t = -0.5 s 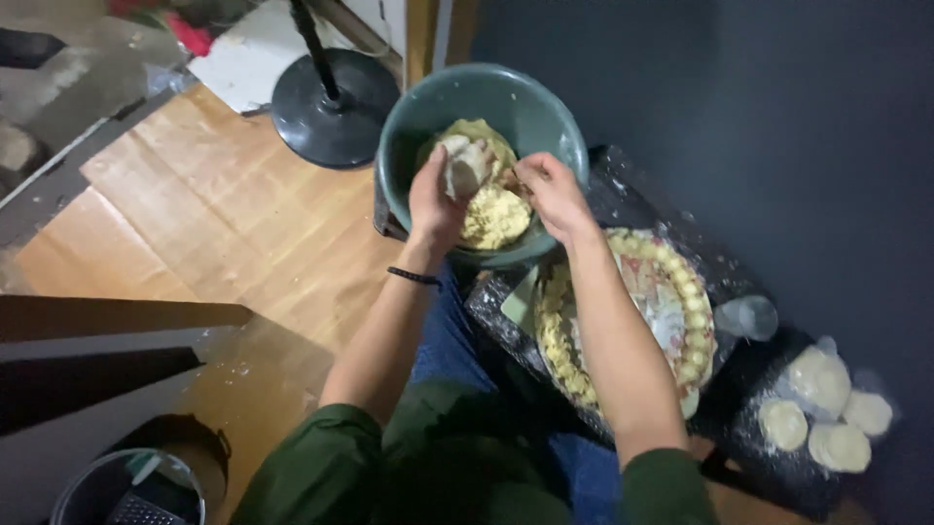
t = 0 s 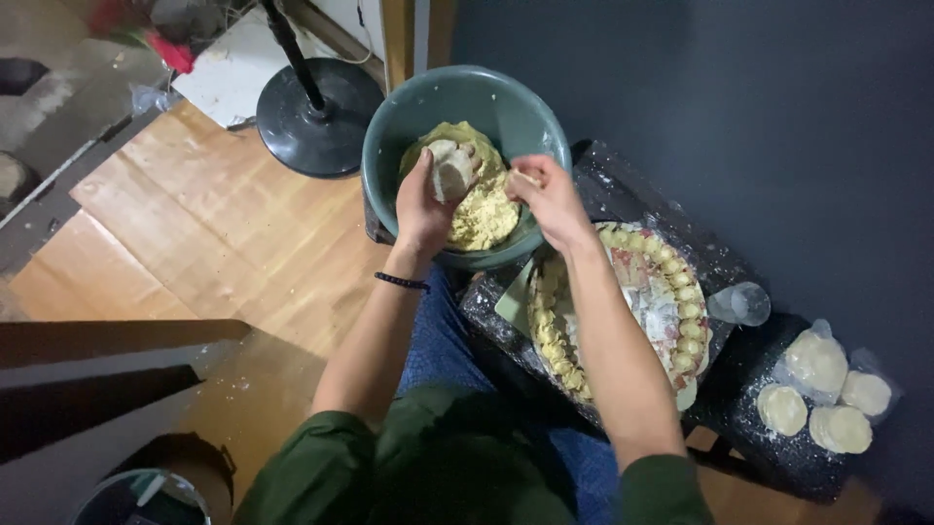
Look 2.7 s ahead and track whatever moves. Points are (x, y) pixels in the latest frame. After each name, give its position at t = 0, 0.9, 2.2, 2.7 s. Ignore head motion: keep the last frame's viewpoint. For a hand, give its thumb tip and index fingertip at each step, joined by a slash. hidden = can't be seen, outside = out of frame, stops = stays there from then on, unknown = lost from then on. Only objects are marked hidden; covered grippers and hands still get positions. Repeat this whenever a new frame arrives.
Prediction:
round white dumpling wrapper: (450, 169) (506, 190) (614, 322) (604, 311)
small filling spoon: (520, 178) (559, 212) (665, 357) (634, 350)
left hand: (431, 153)/(452, 148) (489, 171)/(512, 169) (630, 298)/(623, 306) (617, 284)/(611, 292)
right hand: (511, 181)/(513, 162) (565, 218)/(563, 208) (698, 346)/(675, 371) (654, 323)/(645, 334)

